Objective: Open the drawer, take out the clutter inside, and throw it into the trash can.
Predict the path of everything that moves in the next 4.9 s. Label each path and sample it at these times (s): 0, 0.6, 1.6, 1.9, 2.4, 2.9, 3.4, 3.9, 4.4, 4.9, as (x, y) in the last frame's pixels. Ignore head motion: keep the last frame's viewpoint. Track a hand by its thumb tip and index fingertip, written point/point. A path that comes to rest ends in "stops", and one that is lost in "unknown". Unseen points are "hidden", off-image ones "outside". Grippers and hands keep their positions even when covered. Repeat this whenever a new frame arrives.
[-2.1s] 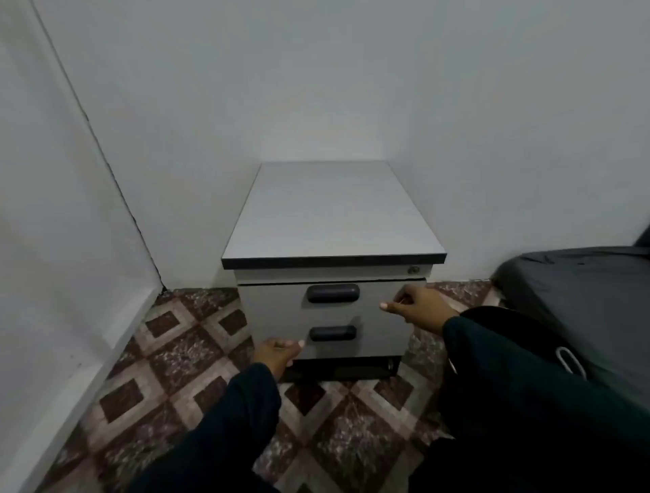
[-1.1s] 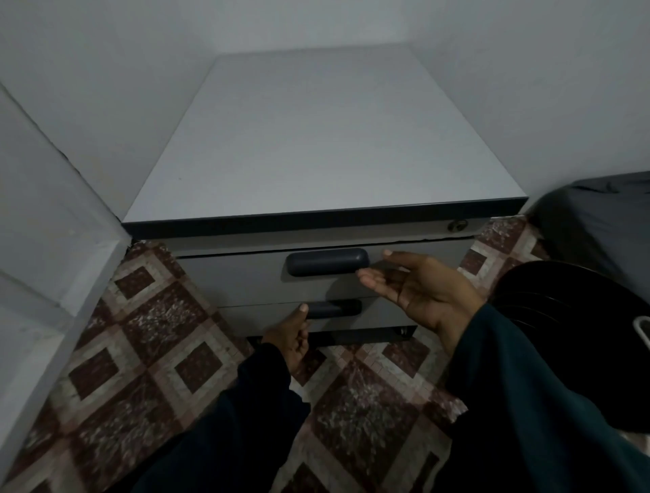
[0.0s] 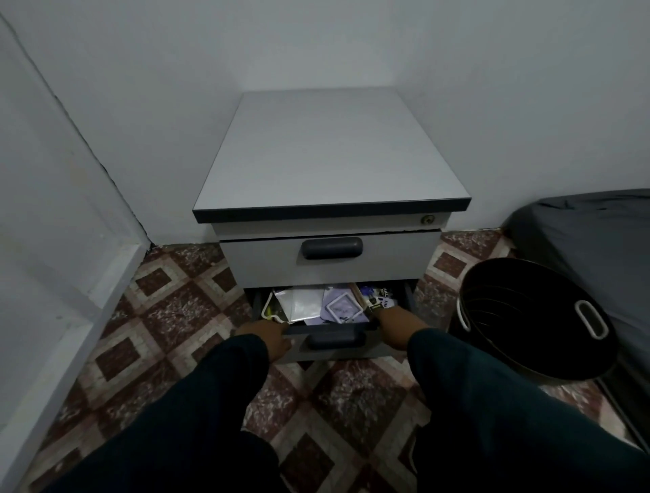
lower cabinet drawer: (333, 325) (333, 364) (335, 390) (333, 394) (336, 373) stops
black trash can: (533, 320) (533, 320) (533, 320) (533, 320) (533, 320) (523, 325) (517, 325) (479, 328) (490, 326) (490, 326)
left hand: (292, 338)/(288, 323) (283, 400)/(283, 385) (286, 445)/(281, 421) (286, 437)/(268, 451) (344, 383)/(335, 388) (456, 342)/(470, 316) (466, 348)/(481, 335) (449, 352)/(451, 340) (344, 342)/(330, 311) (316, 353)/(283, 317)
right hand: (382, 323)/(375, 318) (387, 387)/(381, 371) (390, 423)/(388, 405) (389, 426)/(389, 408) (438, 381)/(439, 370) (547, 362)/(559, 348) (575, 363)/(612, 351) (540, 356)/(549, 345) (457, 311)/(455, 301) (347, 351)/(355, 309)

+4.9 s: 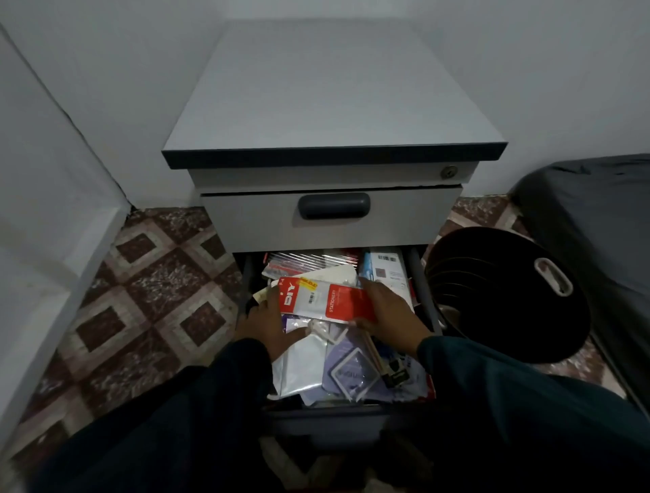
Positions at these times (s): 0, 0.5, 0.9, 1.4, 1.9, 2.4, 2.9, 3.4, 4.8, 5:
red and white DIY stationery packet: (327, 301) (338, 298) (343, 273) (372, 328) (387, 307) (402, 295) (471, 288) (502, 286) (459, 317) (459, 317)
bunch of white-purple wrapper and cream card: (302, 351) (305, 342) (303, 328) (302, 326) (297, 317) (306, 305) (403, 292) (452, 279) (438, 295) (438, 295)
left hand: (316, 325)/(279, 286) (298, 325)/(284, 301) (286, 312)/(276, 309) (284, 322)/(274, 314) (272, 325)/(267, 311) (276, 317)/(271, 303) (381, 299)/(376, 291) (445, 272)/(437, 260) (344, 306)/(318, 282) (347, 309)/(319, 285)
right hand: (350, 322)/(360, 277) (363, 317)/(370, 289) (380, 280)/(378, 275) (374, 349)/(388, 328) (387, 339)/(407, 315) (396, 336)/(409, 307) (470, 316)/(479, 307) (506, 292)/(501, 291) (379, 320)/(389, 280) (377, 325)/(385, 279)

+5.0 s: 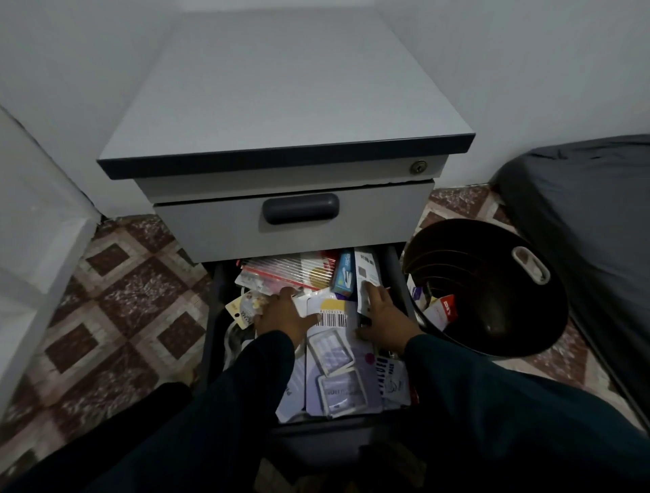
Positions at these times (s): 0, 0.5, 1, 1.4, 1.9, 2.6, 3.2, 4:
lavender backing card with barcode: (338, 353) (336, 354) (301, 349) (276, 338) (305, 329) (419, 312) (447, 303) (457, 306)
white and black stapler packaging card: (368, 285) (370, 285) (380, 286) (388, 286) (410, 291) (478, 289) (473, 297) (495, 313)
left hand: (324, 315)/(295, 291) (317, 319)/(302, 309) (273, 308)/(272, 297) (242, 295)/(238, 287) (265, 282)/(259, 268) (393, 270)/(386, 261) (461, 248)/(431, 229) (328, 295)/(316, 288)
right hand: (356, 330)/(363, 280) (370, 320)/(376, 273) (372, 318)/(386, 285) (384, 316)/(393, 288) (418, 334)/(418, 302) (497, 317)/(487, 299) (492, 276)/(487, 284) (415, 294)/(414, 293)

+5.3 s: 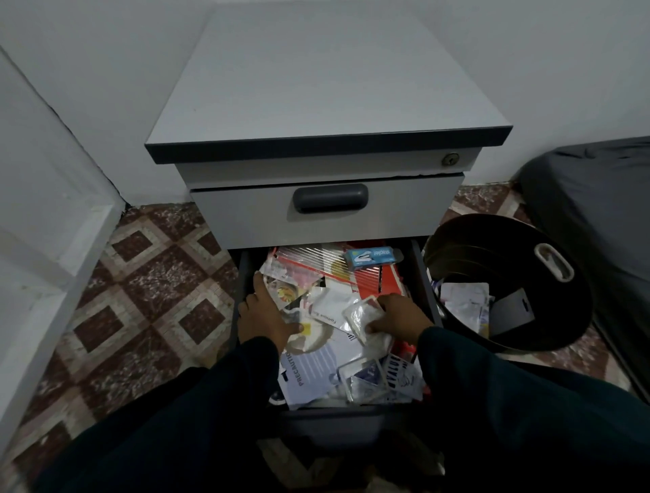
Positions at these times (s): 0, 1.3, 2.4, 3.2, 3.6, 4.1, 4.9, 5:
bunch of clear blister trays and paper cards: (361, 335) (408, 298) (523, 280) (465, 304) stops
clear plastic package with yellow sticker: (303, 333) (311, 338) (459, 281) (488, 302) (503, 313) stops
bunch of blue and clear printed wrappers: (394, 376) (394, 376) (394, 376) (394, 376) (394, 376) (394, 376) (377, 358) (377, 358)
left hand: (305, 323)/(254, 271) (313, 329)/(296, 294) (486, 275)/(448, 248) (400, 278)/(375, 261) (306, 337)/(292, 318) (283, 372)/(292, 314) (303, 349)/(281, 315) (300, 347)/(280, 320)
right hand: (365, 327)/(373, 307) (432, 306)/(436, 287) (562, 267)/(579, 252) (488, 278)/(498, 275) (402, 320)/(402, 299) (388, 328)/(379, 296) (371, 368)/(372, 354) (373, 364)/(378, 350)

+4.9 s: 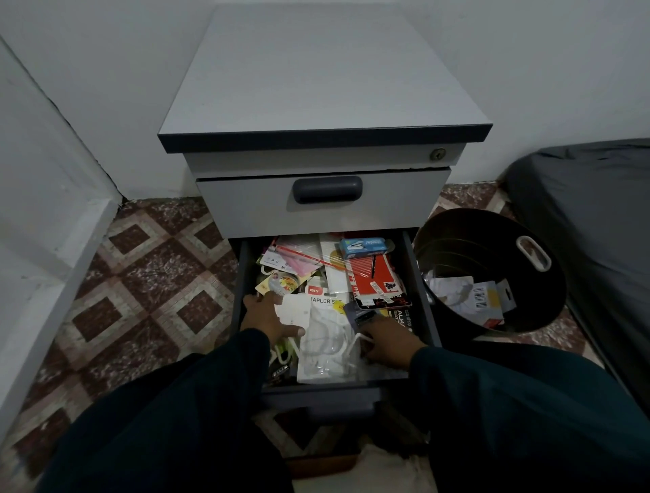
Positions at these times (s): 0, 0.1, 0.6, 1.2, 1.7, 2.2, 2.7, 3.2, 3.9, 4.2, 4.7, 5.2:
white stapler set blister pack with plastic hanger: (321, 335) (321, 336) (316, 336) (318, 339) (312, 333) (304, 328) (304, 327) (293, 307) (396, 273) (439, 269) (438, 285) (438, 285)
bunch of blue and clear printed wrappers: (370, 341) (370, 341) (366, 341) (362, 339) (356, 338) (352, 339) (344, 340) (355, 326) (441, 280) (481, 272) (469, 293) (469, 293)
left hand: (301, 332)/(280, 300) (298, 330)/(279, 306) (290, 328)/(283, 317) (308, 329)/(302, 321) (306, 322)/(301, 308) (299, 314)/(293, 299) (297, 314)/(291, 298) (284, 293)/(272, 276) (408, 255)/(391, 234) (460, 246)/(439, 224) (452, 255)/(427, 234) (346, 279)/(334, 265)
right hand: (365, 349)/(365, 337) (366, 345)/(370, 334) (375, 349)/(392, 302) (373, 345)/(396, 310) (364, 344)/(376, 326) (358, 343)/(372, 322) (350, 349)/(361, 323) (373, 321)/(371, 309) (482, 270)/(490, 265) (521, 258)/(527, 248) (504, 265)/(505, 267) (402, 267)/(408, 267)

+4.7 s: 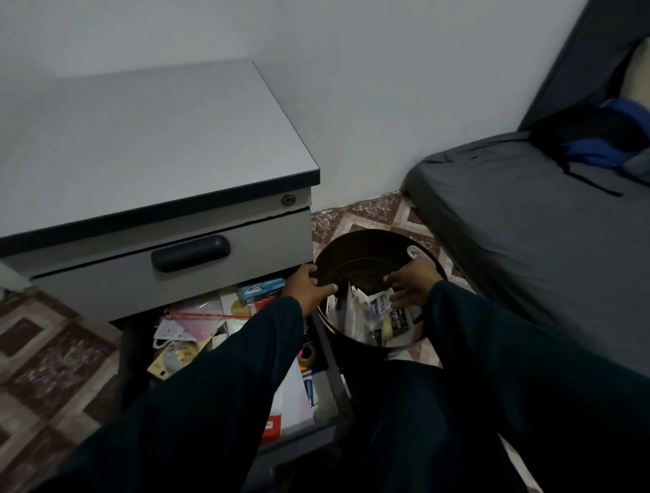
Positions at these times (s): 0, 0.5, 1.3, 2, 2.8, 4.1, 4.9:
red striped pencil pack with small blue box: (262, 297) (262, 297) (262, 297) (246, 375) (254, 366) (269, 350) (292, 352)
clear zip bag with red strip: (201, 317) (201, 317) (209, 327) (194, 358) (201, 351) (226, 345) (206, 354)
left hand: (336, 286)/(315, 268) (239, 335)/(227, 322) (218, 357)/(202, 317) (203, 370)/(194, 367) (222, 364)/(209, 366) (235, 338)/(221, 348) (191, 371)/(194, 356)
right hand: (384, 284)/(390, 284) (290, 310)/(297, 308) (260, 363)/(252, 325) (245, 403)/(254, 400) (254, 379)/(269, 355) (265, 348)/(281, 333) (297, 326)/(310, 305)

